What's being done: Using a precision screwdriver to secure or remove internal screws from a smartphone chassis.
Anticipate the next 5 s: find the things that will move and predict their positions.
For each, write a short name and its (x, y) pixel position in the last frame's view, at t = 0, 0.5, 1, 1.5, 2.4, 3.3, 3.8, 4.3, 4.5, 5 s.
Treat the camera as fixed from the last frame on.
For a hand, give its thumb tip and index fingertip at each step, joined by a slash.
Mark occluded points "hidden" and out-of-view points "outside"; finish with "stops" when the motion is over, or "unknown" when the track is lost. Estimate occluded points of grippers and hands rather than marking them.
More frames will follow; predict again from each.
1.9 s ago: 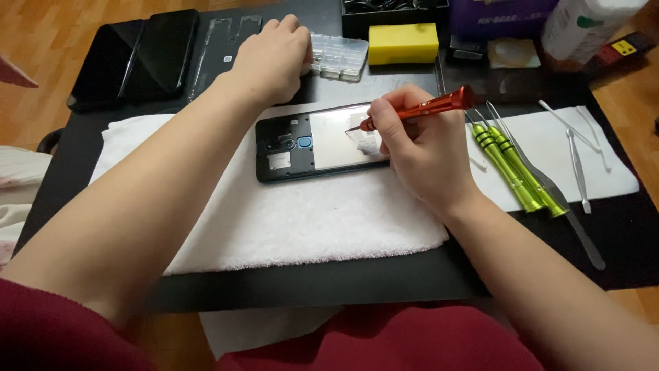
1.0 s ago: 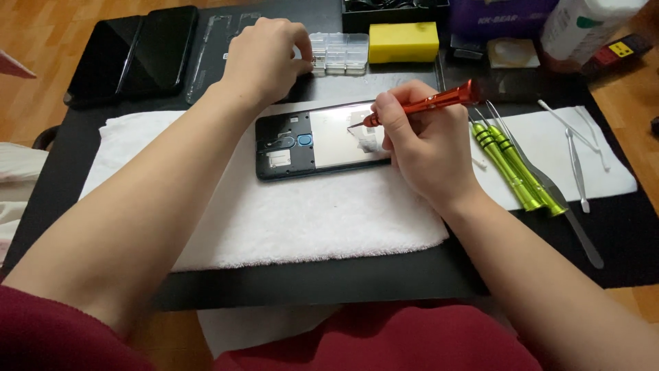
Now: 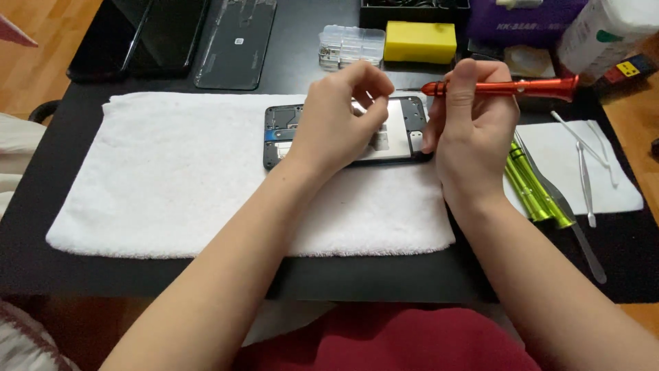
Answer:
red precision screwdriver: (494, 89) (491, 85) (490, 87) (486, 86) (458, 50) (450, 38) (448, 45) (443, 45) (449, 43) (443, 45)
left hand: (379, 102)/(391, 99) (381, 100)/(384, 95) (380, 104)/(384, 102) (378, 109)/(384, 104) (392, 120)/(397, 111) (403, 112)/(427, 92) (405, 117)/(424, 99) (430, 110)/(415, 103) (421, 109)/(420, 103) (422, 113)/(417, 113)
right hand: (467, 61)/(457, 83) (464, 61)/(449, 86) (464, 63)/(451, 87) (455, 67)/(452, 81) (422, 54)/(439, 70) (420, 65)/(446, 73) (417, 72)/(434, 75) (402, 67)/(422, 68) (405, 64)/(440, 83) (432, 78)/(426, 66)

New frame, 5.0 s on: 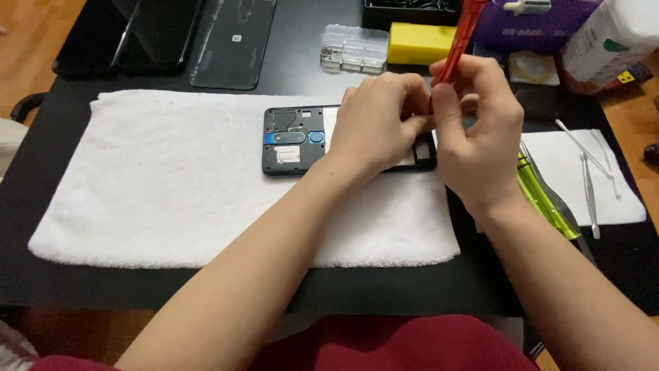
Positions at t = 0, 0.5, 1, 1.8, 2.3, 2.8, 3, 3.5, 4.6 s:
red precision screwdriver: (456, 49) (460, 56) (483, 56) (481, 46) (480, 57) (485, 58) (490, 65) (479, 52) (490, 63)
left hand: (429, 118)/(424, 118) (431, 116)/(427, 121) (436, 122)/(424, 116) (440, 99)/(440, 111) (431, 113)/(444, 97) (442, 102)/(459, 95) (450, 127)/(452, 96) (441, 102)/(455, 91) (442, 119)/(474, 85)
right hand: (443, 84)/(437, 70) (446, 88)/(447, 41) (441, 78)/(466, 92) (456, 76)/(456, 65) (440, 80)/(465, 91) (449, 77)/(464, 91) (446, 78)/(473, 99) (459, 74)/(450, 59) (451, 75)/(475, 92)

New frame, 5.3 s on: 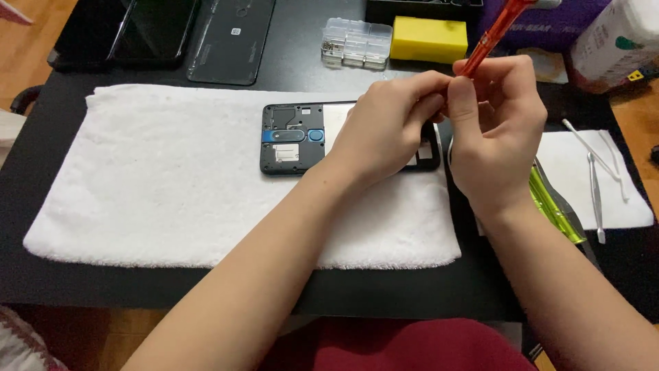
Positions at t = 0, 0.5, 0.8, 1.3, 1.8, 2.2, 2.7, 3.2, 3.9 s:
red precision screwdriver: (484, 49) (490, 63) (491, 61) (506, 72) (511, 73) (495, 61) (480, 53) (475, 47) (488, 59)
left hand: (441, 98)/(458, 98) (441, 105)/(452, 100) (444, 103)/(457, 96) (453, 115)/(447, 99) (451, 102)/(458, 102) (454, 112)/(447, 95) (437, 98)/(451, 93) (440, 125)/(443, 98) (443, 101)/(445, 108)
right hand: (459, 78)/(464, 70) (450, 72)/(483, 95) (467, 78)/(472, 73) (455, 72)/(489, 86) (482, 74)/(471, 73) (457, 74)/(451, 68) (464, 77)/(448, 71) (445, 70)/(451, 72) (460, 77)/(466, 82)

